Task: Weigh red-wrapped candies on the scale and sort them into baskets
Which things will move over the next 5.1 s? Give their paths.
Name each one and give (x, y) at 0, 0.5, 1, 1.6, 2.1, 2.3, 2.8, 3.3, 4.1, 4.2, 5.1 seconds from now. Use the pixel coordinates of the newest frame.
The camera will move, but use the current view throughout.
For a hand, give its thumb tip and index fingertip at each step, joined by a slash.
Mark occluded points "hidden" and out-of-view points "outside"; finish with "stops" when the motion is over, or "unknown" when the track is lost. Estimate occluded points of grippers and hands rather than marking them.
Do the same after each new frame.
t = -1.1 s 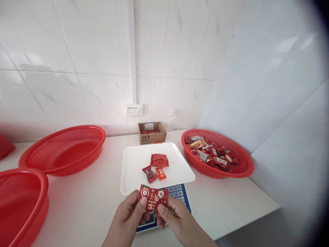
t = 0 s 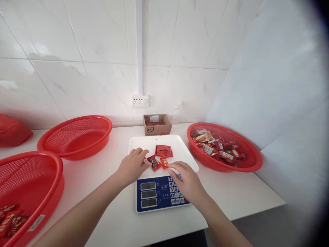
red flower-patterned candy packet: (145, 161) (147, 156) (147, 162) (146, 160) (145, 160) (144, 161) (149, 157) (151, 154) stops
dark red candy with black and white print: (154, 163) (154, 169) (154, 170) (153, 171) (154, 168) (154, 168) (154, 166) stops
small orange-red candy: (164, 163) (163, 162) (164, 168) (165, 170) hidden hidden hidden (168, 163) stops
plain red candy packet: (163, 151) (163, 151) (158, 155) (160, 154) (166, 153) stops
left hand: (148, 161)/(148, 153) (156, 174)/(160, 165) (150, 170)/(153, 160) (142, 180)/(146, 172) (130, 197)/(134, 190) (130, 198)/(135, 190) (129, 198)/(135, 189) (118, 186)/(116, 194) (126, 184)/(125, 189) stops
right hand: (171, 170)/(166, 168) (165, 162)/(162, 158) (164, 158)/(157, 153) (163, 164)/(156, 158) (147, 174)/(142, 162) (143, 171)/(139, 161) (149, 167)/(146, 153) (189, 140)/(188, 136) (199, 146)/(199, 152) unknown

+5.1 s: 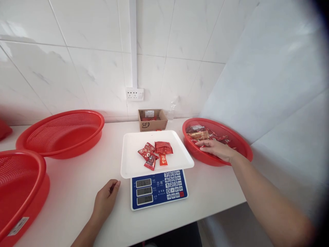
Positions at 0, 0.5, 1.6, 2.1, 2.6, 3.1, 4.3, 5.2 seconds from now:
dark red candy with black and white print: (151, 161) (151, 161) (151, 161) (154, 162) (155, 162) (153, 159) (148, 185) (161, 182)
left hand: (120, 182)/(119, 188) (120, 182)/(119, 188) (120, 182)/(120, 188) (120, 182)/(120, 187) (120, 183)/(120, 188) (120, 183)/(120, 188) (147, 186)/(147, 179) (162, 175)/(152, 187)
right hand: (199, 148)/(195, 145) (199, 136)/(195, 137) (165, 165)/(156, 157) (160, 166)/(154, 160) (159, 159)/(158, 161) (157, 163)/(151, 159) (153, 182)/(146, 178) (167, 175)/(173, 183)

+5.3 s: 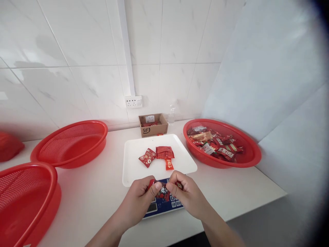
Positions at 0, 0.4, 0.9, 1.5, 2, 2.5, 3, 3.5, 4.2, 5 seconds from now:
red flower-patterned candy packet: (148, 157) (148, 157) (150, 154) (141, 161) stops
dark red candy with black and white print: (161, 190) (160, 170) (161, 165) (158, 167) (157, 167) stops
small narrow red candy: (179, 185) hidden hidden hidden (151, 198) (156, 197) (156, 206) (154, 209) (154, 208) (123, 201)
left hand: (161, 181)/(152, 195) (150, 171)/(149, 173) (160, 168)/(160, 161) (157, 172)/(158, 164) (155, 197)/(154, 204) (153, 199)/(153, 205) (158, 208)/(153, 225) (159, 213)/(153, 229) (158, 211)/(153, 227) (123, 202)/(123, 220)
right hand: (166, 181)/(174, 190) (164, 165)/(167, 172) (166, 157)/(166, 150) (168, 163)/(160, 150) (153, 208)/(148, 182) (154, 201)/(156, 209) (155, 203)/(156, 221) (158, 207)/(157, 226) (156, 204)/(155, 223) (158, 173)/(156, 167)

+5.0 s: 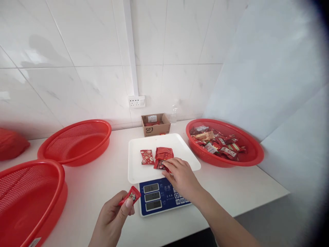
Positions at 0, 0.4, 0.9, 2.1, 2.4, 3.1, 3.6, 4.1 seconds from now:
dark red candy with black and white print: (161, 165) (157, 170) (153, 171) (158, 170) (158, 170) (158, 170) (158, 170) hidden
plain red candy packet: (164, 154) (164, 154) (160, 152) (167, 155) (167, 155) (167, 155) (167, 155) (171, 152)
small narrow red candy: (131, 197) (130, 200) (133, 204) outside outside (198, 181) (219, 152) (216, 152)
red plastic basket: (76, 142) (76, 142) (76, 142) (76, 142) (76, 142) (76, 142) (86, 142) (95, 142)
left hand: (132, 197)/(131, 214) (131, 200)/(130, 218) (134, 205)/(133, 223) outside outside (131, 186)/(130, 176) (113, 149)/(107, 146) (175, 170)/(173, 155)
right hand: (164, 171)/(161, 165) (166, 170)/(164, 168) (152, 167)/(150, 155) outside outside (202, 180)/(198, 187) (220, 151)/(220, 156) (219, 152)/(221, 157)

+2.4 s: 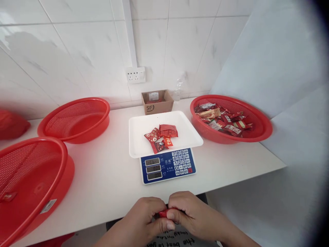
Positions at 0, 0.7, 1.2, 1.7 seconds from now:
small narrow red candy: (163, 213) (200, 154) (223, 128) (220, 128)
red plastic basket: (75, 120) (75, 120) (82, 120) (90, 119)
left hand: (176, 223)/(169, 230) (132, 160)/(130, 151) (112, 127)/(106, 124) (176, 146)/(175, 132)
right hand: (166, 211)/(177, 224) (204, 153)/(199, 160) (225, 127)/(223, 133) (224, 128)/(224, 133)

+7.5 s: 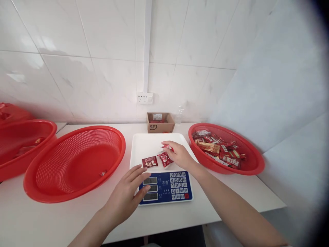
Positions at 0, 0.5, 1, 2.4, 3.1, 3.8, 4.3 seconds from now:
red candy packet with white print: (167, 146) (166, 146) (164, 142) (158, 146) stops
left hand: (147, 186)/(151, 176) (158, 174)/(162, 165) (153, 167)/(153, 155) (149, 189)/(153, 171) (131, 195)/(135, 186) (134, 200)/(138, 195) (136, 201)/(140, 195)
right hand: (165, 148)/(161, 143) (163, 147)/(159, 143) (168, 149)/(159, 143) (154, 159)/(154, 146) (194, 145)/(190, 142) (209, 155)/(209, 162) (208, 159)/(203, 158)

